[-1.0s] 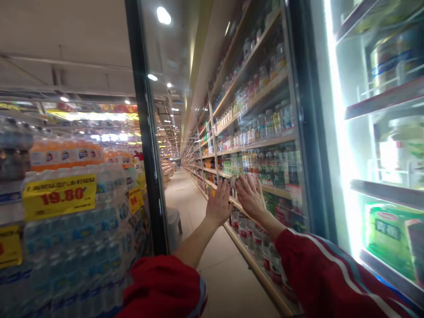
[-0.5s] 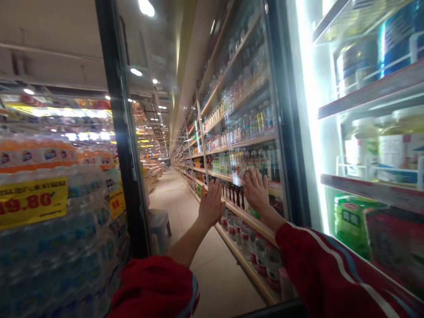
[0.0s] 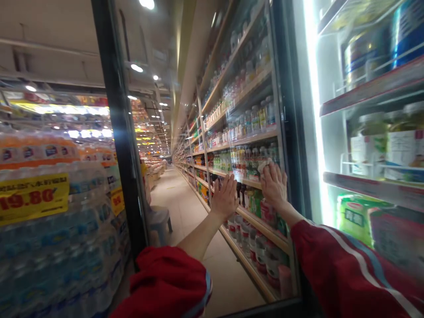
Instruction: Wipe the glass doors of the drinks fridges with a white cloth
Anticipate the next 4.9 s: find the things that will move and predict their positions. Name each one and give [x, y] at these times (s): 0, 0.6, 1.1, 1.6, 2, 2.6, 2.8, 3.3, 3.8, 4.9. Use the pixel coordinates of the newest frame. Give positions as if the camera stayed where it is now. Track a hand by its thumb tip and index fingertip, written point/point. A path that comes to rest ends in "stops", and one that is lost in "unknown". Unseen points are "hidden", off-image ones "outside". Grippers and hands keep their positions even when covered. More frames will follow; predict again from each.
white cleaning cloth: [266, 168] [268, 176] [227, 175] [182, 184] [168, 199] [171, 175] [161, 192] [153, 203] [162, 197] [197, 201]
left hand: [239, 198]/[237, 181] [225, 199]/[222, 183] [184, 203]/[182, 187] [163, 208]/[161, 191] [155, 214]/[151, 195] [158, 215]/[154, 197] [156, 215]/[151, 197] [141, 215]/[137, 197] [150, 219]/[147, 201] [182, 219]/[181, 200]
right hand: [263, 180]/[264, 168] [258, 185]/[261, 173] [218, 186]/[216, 174] [182, 195]/[174, 184] [173, 210]/[164, 199] [169, 189]/[162, 179] [165, 205]/[155, 195] [160, 217]/[148, 209] [168, 212]/[155, 204] [200, 213]/[191, 205]

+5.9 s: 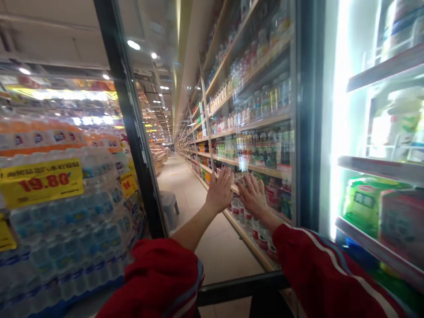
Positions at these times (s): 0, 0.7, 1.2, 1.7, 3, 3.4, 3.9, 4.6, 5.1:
white cleaning cloth: [244, 182] [274, 175] [265, 182] [240, 177] [194, 183] [173, 205] [176, 216] [201, 195] [221, 193]
left hand: [232, 191]/[233, 174] [254, 196]/[256, 181] [249, 196]/[251, 180] [228, 194]/[228, 177] [176, 209]/[174, 193] [163, 218]/[161, 202] [167, 230]/[166, 214] [188, 223]/[186, 206] [205, 217]/[203, 200]
right hand: [240, 191]/[236, 182] [268, 186]/[266, 174] [262, 190]/[261, 179] [241, 189]/[237, 178] [193, 196]/[185, 188] [177, 216]/[166, 210] [181, 225]/[170, 219] [203, 207]/[196, 199] [221, 205]/[215, 197]

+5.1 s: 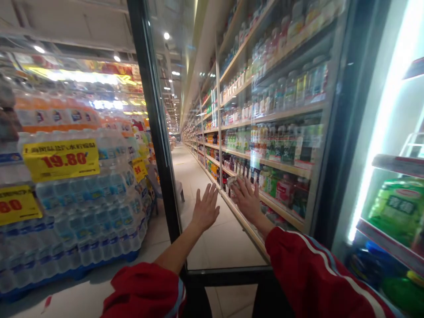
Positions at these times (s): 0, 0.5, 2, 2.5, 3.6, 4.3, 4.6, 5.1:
white cleaning cloth: [237, 184] [259, 179] [308, 178] [300, 141] [257, 123] [235, 133] [206, 129] [181, 131]
left hand: [219, 206]/[218, 189] [243, 199]/[244, 182] [280, 189]/[285, 175] [268, 166]/[271, 150] [221, 144]/[220, 127] [235, 144]/[235, 131] [215, 141]/[211, 127] [197, 140]/[192, 125]
right hand: [236, 196]/[231, 187] [254, 191]/[251, 181] [301, 187]/[303, 174] [293, 152]/[294, 139] [251, 137]/[251, 121] [244, 143]/[251, 125] [240, 148]/[243, 133] [237, 150]/[239, 135]

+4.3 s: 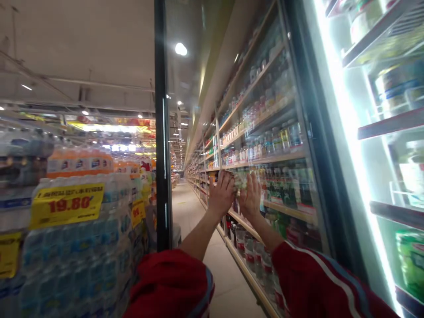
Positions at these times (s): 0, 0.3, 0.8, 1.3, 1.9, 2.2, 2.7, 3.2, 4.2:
white cleaning cloth: [232, 180] [206, 177] [184, 179] [200, 186] [189, 188] [211, 199] [206, 196] [208, 197] [225, 196]
left hand: [232, 190]/[232, 178] [215, 188]/[210, 176] [198, 187]/[194, 174] [210, 196]/[208, 183] [201, 200]/[197, 185] [218, 213]/[218, 199] [216, 210]/[214, 196] [217, 211]/[217, 197] [212, 222]/[203, 200]
right hand: [240, 190]/[245, 174] [238, 195]/[239, 180] [235, 196]/[236, 182] [236, 197]/[237, 183] [237, 210]/[240, 195] [237, 213]/[240, 198] [239, 214]/[240, 198] [241, 217]/[241, 201] [225, 205]/[222, 194]

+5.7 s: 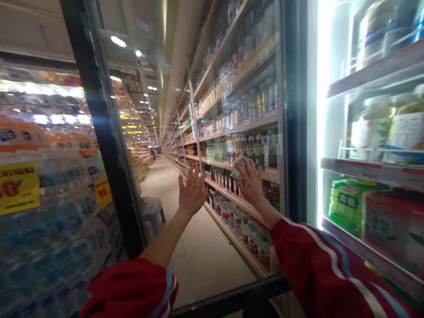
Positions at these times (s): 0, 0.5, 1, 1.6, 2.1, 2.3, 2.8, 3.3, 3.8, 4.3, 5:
white cleaning cloth: [240, 167] [242, 167] [243, 164] [224, 164] [212, 152] [187, 164] [174, 157] [161, 170] [157, 184] [196, 193] [223, 199]
left hand: [206, 187]/[206, 172] [206, 188]/[205, 173] [208, 187]/[208, 173] [199, 183]/[198, 169] [173, 184]/[171, 169] [167, 188]/[165, 174] [158, 185]/[152, 169] [150, 189]/[143, 172] [152, 193]/[144, 176] [182, 209]/[176, 192] [201, 217]/[198, 200]
right hand: [240, 178]/[238, 164] [242, 178]/[241, 164] [241, 177]/[240, 163] [222, 175]/[218, 160] [208, 166]/[206, 151] [190, 177]/[182, 164] [177, 170]/[168, 156] [165, 181]/[154, 169] [163, 200]/[152, 191] [198, 205]/[190, 193] [225, 208]/[218, 196]

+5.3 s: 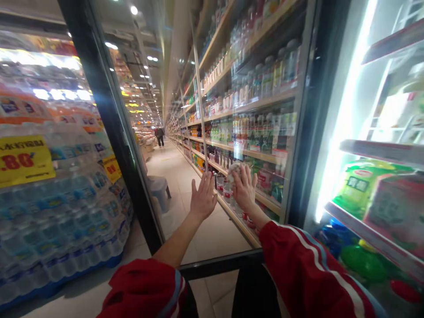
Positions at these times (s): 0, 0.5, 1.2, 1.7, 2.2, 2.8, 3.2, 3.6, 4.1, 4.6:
white cleaning cloth: [237, 172] [259, 172] [248, 181] [255, 176] [255, 179] [246, 180] [234, 178] [215, 172] [169, 164] [163, 172]
left hand: [215, 194]/[214, 178] [229, 195]/[230, 180] [235, 195]/[238, 181] [241, 194]/[243, 179] [258, 188]/[260, 174] [244, 189]/[245, 174] [234, 185]/[240, 175] [220, 182]/[227, 172] [180, 173]/[178, 160] [174, 181]/[177, 170]
right hand: [236, 185]/[231, 172] [252, 182]/[254, 168] [248, 189]/[244, 177] [251, 185]/[252, 170] [256, 192]/[260, 174] [248, 193]/[246, 180] [253, 194]/[250, 179] [240, 193]/[234, 180] [231, 191]/[225, 179] [226, 192]/[220, 180]

